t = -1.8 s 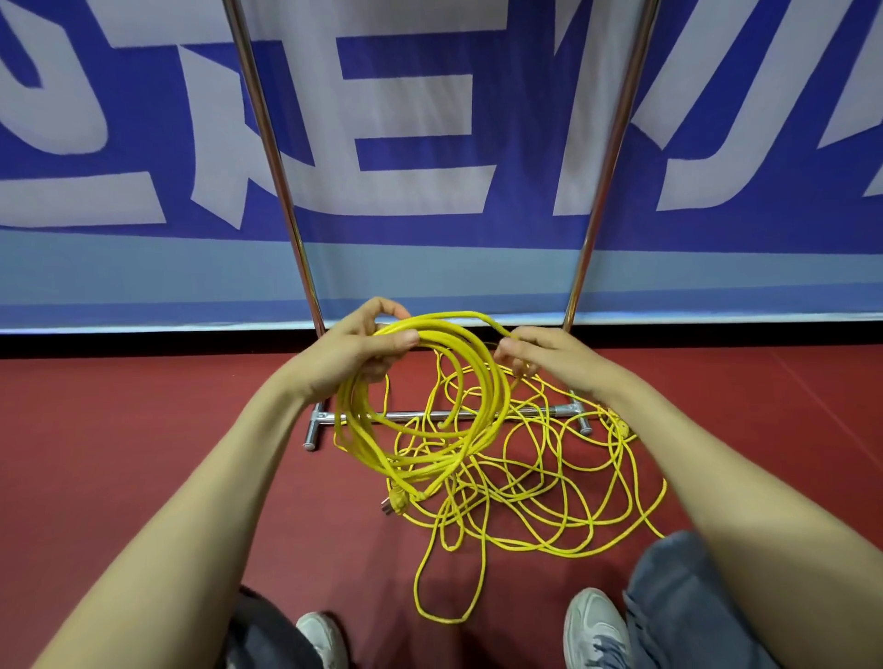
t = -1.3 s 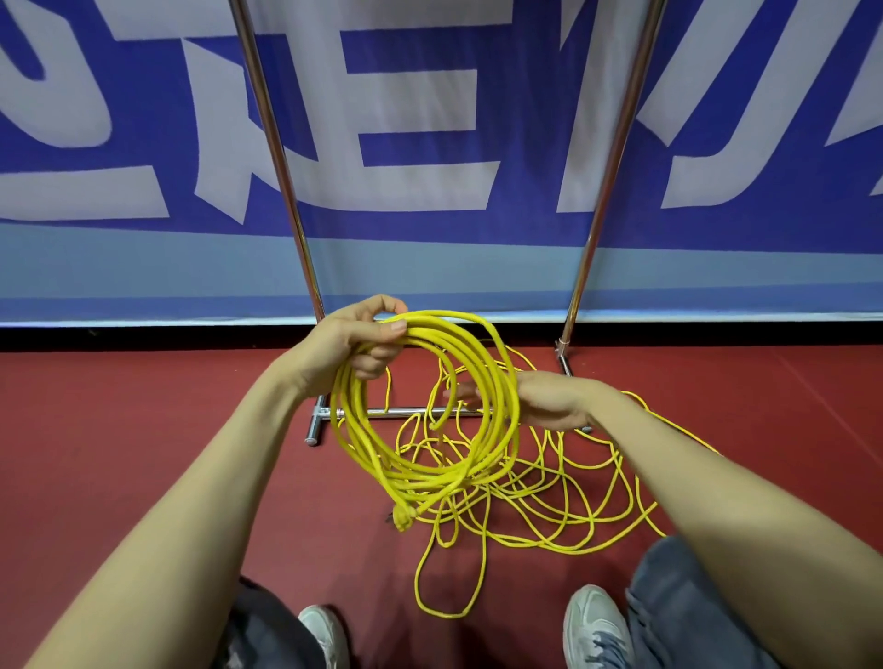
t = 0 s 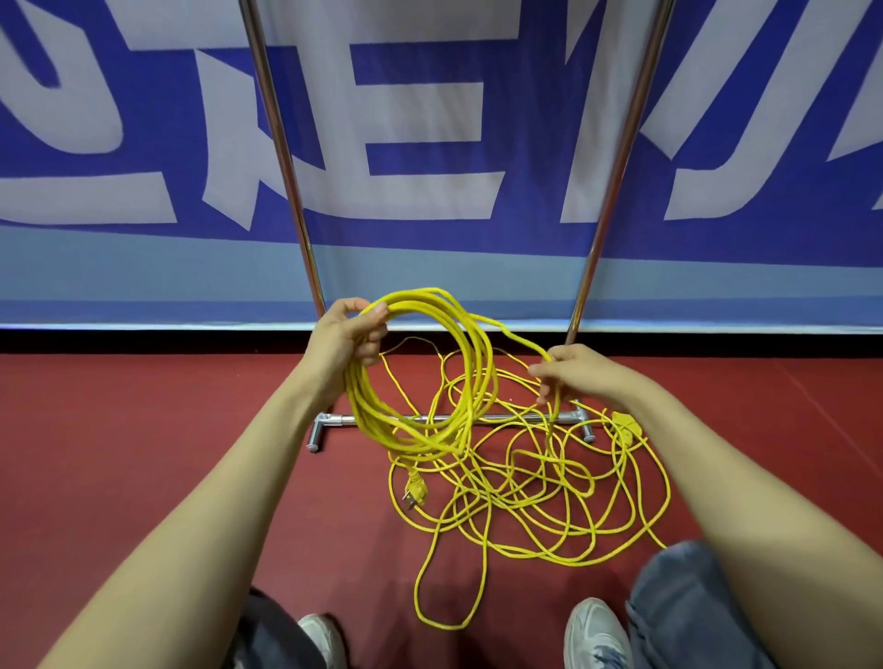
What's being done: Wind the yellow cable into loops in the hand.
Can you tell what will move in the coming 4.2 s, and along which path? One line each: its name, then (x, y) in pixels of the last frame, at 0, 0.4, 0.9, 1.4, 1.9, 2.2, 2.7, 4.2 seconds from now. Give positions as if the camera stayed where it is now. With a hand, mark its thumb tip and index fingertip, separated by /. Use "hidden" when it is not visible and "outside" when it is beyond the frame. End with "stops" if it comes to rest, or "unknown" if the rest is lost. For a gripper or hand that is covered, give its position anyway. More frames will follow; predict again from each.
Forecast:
yellow extension cable: (448, 435) (445, 405) (442, 400) (439, 389) (440, 387) (423, 402) (425, 387) (412, 411)
left hand: (383, 306)/(367, 311) (340, 280)/(335, 291) (350, 286)/(340, 296) (344, 276)/(333, 289) (326, 287)/(336, 298) (348, 286)/(335, 302) (365, 271)/(338, 281) (389, 297)/(347, 305)
right hand: (528, 373)/(544, 381) (531, 374)/(546, 384) (537, 329)/(523, 331) (519, 341)/(520, 354) (510, 412)/(472, 379) (489, 398)/(455, 377) (502, 357)/(507, 367) (508, 363)/(536, 346)

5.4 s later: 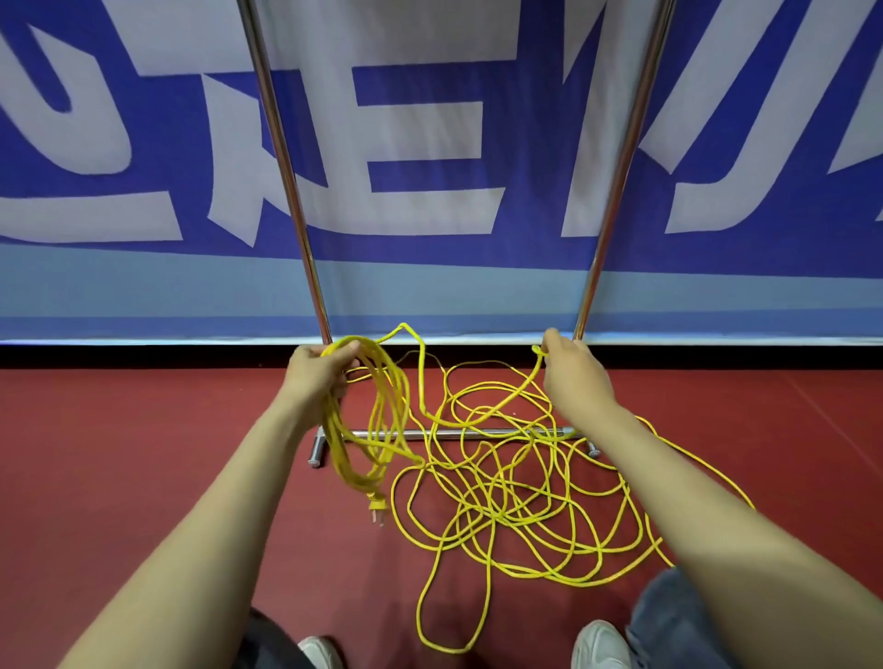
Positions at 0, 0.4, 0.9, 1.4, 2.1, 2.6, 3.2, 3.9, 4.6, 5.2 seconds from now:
yellow extension cable: (393, 441) (425, 398) (407, 395) (404, 409) (402, 383) (390, 421) (427, 477) (441, 474) (454, 461) (445, 449)
left hand: (357, 346)/(360, 360) (300, 302)/(295, 309) (302, 306)/(311, 316) (308, 313)/(314, 322) (285, 295)/(291, 303) (327, 310)/(320, 320) (421, 339)/(422, 354) (455, 365)/(439, 377) (442, 347)/(433, 360) (448, 351)/(452, 368)
right hand: (560, 359)/(550, 349) (578, 378)/(563, 365) (504, 373)/(505, 367) (460, 397)/(474, 422) (514, 420)/(548, 433) (411, 477)/(424, 458) (416, 436)/(431, 438) (431, 392)/(448, 382) (474, 336)/(479, 344) (456, 359)/(463, 358)

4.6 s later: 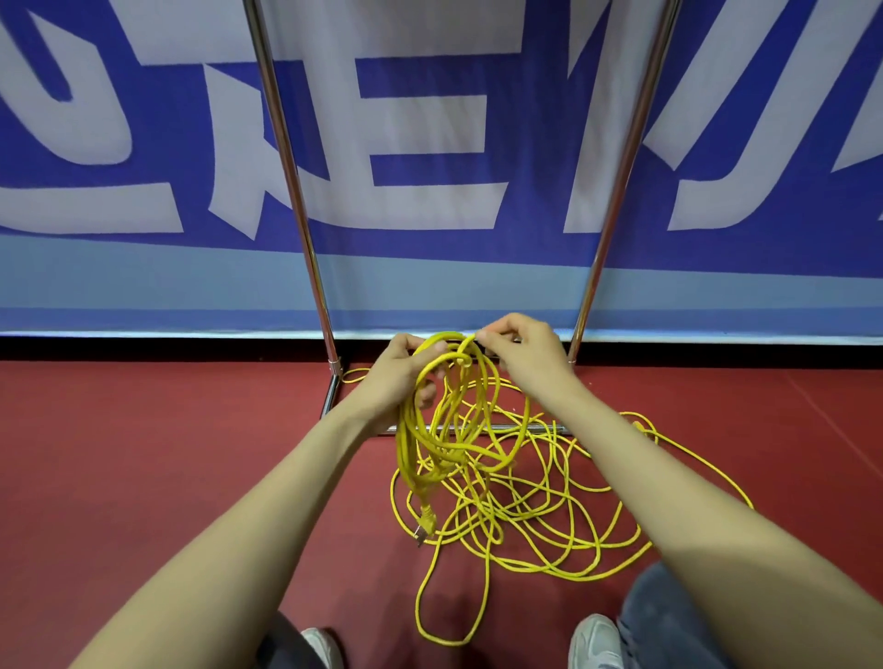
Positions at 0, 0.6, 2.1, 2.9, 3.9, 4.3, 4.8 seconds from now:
yellow extension cable: (455, 455) (447, 443) (484, 481) (487, 484) (486, 483) (487, 489) (477, 471)
left hand: (444, 341)/(435, 354) (451, 345)/(454, 362) (469, 421)/(479, 400) (473, 388)/(479, 369) (452, 372)/(450, 356) (443, 381)/(445, 366) (412, 342)/(397, 335)
right hand: (476, 331)/(481, 339) (459, 353)/(465, 353) (526, 333)/(529, 340) (491, 336)/(495, 359) (528, 339)/(532, 336) (554, 330)/(565, 356) (503, 347)/(511, 350)

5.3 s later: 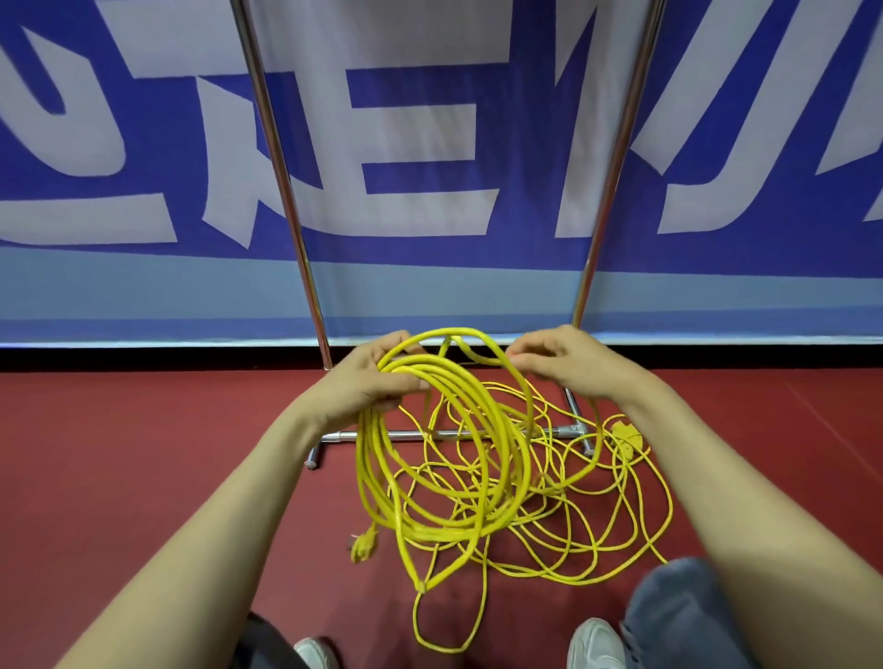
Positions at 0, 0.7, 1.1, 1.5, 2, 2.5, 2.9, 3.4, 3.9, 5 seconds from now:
yellow extension cable: (483, 510) (476, 486) (482, 490) (487, 476) (480, 469) (473, 475) (478, 492) (482, 478) (477, 477) (454, 400)
left hand: (430, 387)/(416, 365) (456, 412)/(474, 389) (472, 408)/(468, 366) (470, 381)/(452, 379) (470, 368)/(444, 365) (464, 369)/(447, 360) (460, 387)/(448, 347) (451, 364)/(437, 337) (459, 375)/(453, 350) (325, 248)/(326, 256)
right hand: (507, 361)/(505, 371) (502, 374)/(499, 381) (507, 375)/(494, 380) (495, 348)/(490, 361) (493, 342)/(495, 355) (458, 399)/(468, 368) (468, 409)/(487, 402) (473, 373)/(482, 370) (479, 381)/(478, 346) (511, 424)/(516, 425)

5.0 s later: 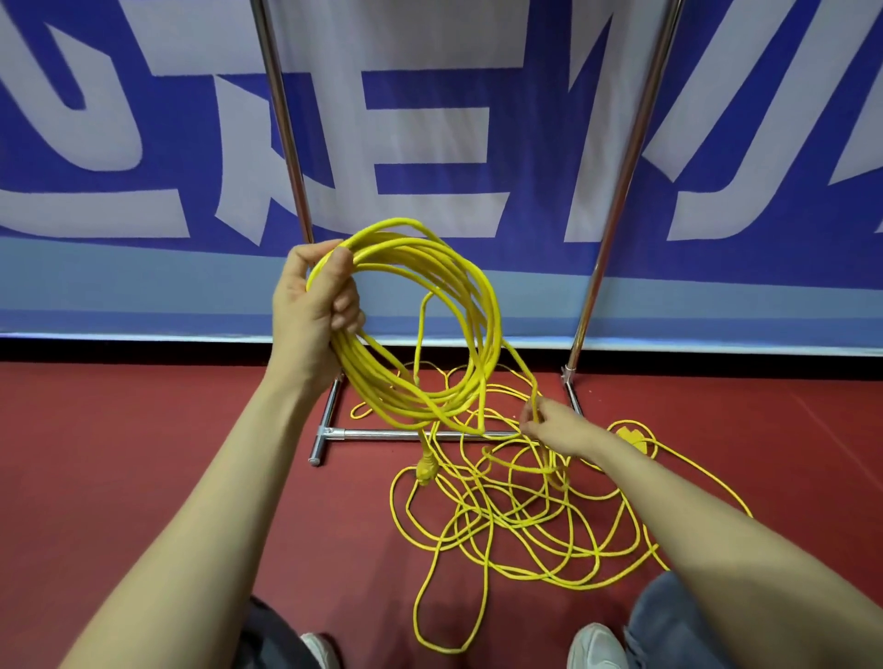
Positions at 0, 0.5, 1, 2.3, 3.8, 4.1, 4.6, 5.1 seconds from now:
yellow extension cable: (462, 400) (439, 387) (426, 397) (478, 485) (480, 510) (469, 479) (475, 491) (481, 495)
left hand: (341, 247)/(342, 254) (385, 269)/(362, 265) (394, 288)/(366, 286) (465, 406)/(485, 386) (475, 428)/(481, 414) (450, 395)/(454, 386) (441, 395)/(458, 360) (457, 406)/(477, 387)
right hand: (517, 426)/(522, 427) (549, 396)/(539, 395) (509, 376)/(506, 358) (494, 375)/(488, 364) (503, 326)/(491, 321) (524, 302)/(511, 306) (506, 328)/(499, 334) (544, 347)/(558, 329)

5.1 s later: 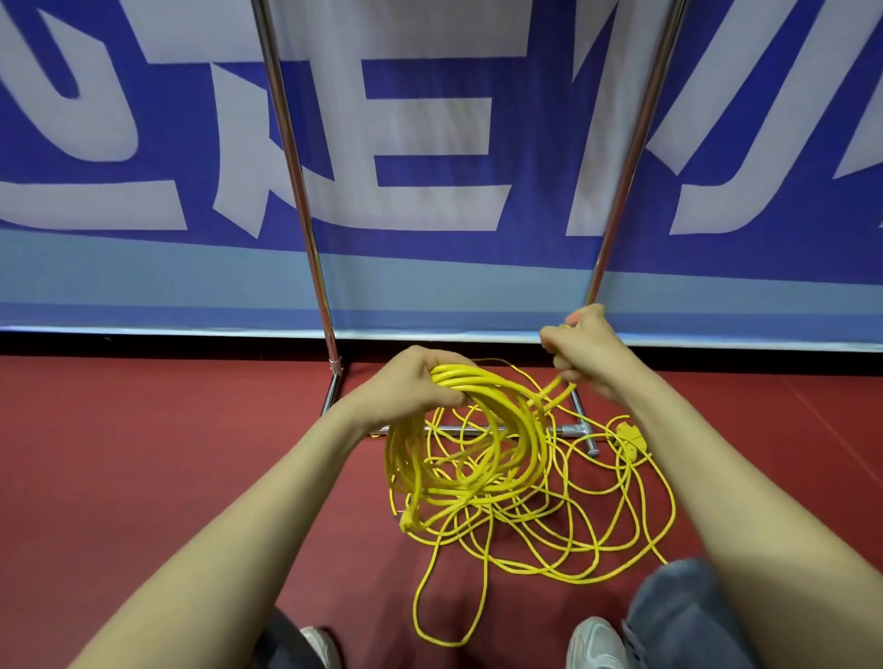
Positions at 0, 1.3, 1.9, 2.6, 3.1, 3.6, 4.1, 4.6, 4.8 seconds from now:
yellow extension cable: (483, 490) (476, 476) (483, 471) (486, 517) (489, 491) (482, 486) (485, 489) (487, 489) (485, 498)
left hand: (459, 401)/(479, 382) (447, 394)/(461, 373) (459, 386)/(463, 350) (466, 383)/(459, 352) (464, 375)/(457, 346) (455, 386)/(452, 348) (448, 359)/(435, 324) (439, 390)/(426, 344) (430, 363)/(422, 324)
right hand: (547, 341)/(561, 323) (531, 369)/(545, 362) (486, 369)/(490, 380) (482, 377)/(468, 386) (509, 366)/(507, 362) (502, 337)/(494, 345) (493, 324)/(466, 354) (503, 371)/(497, 340) (500, 350)/(482, 321)

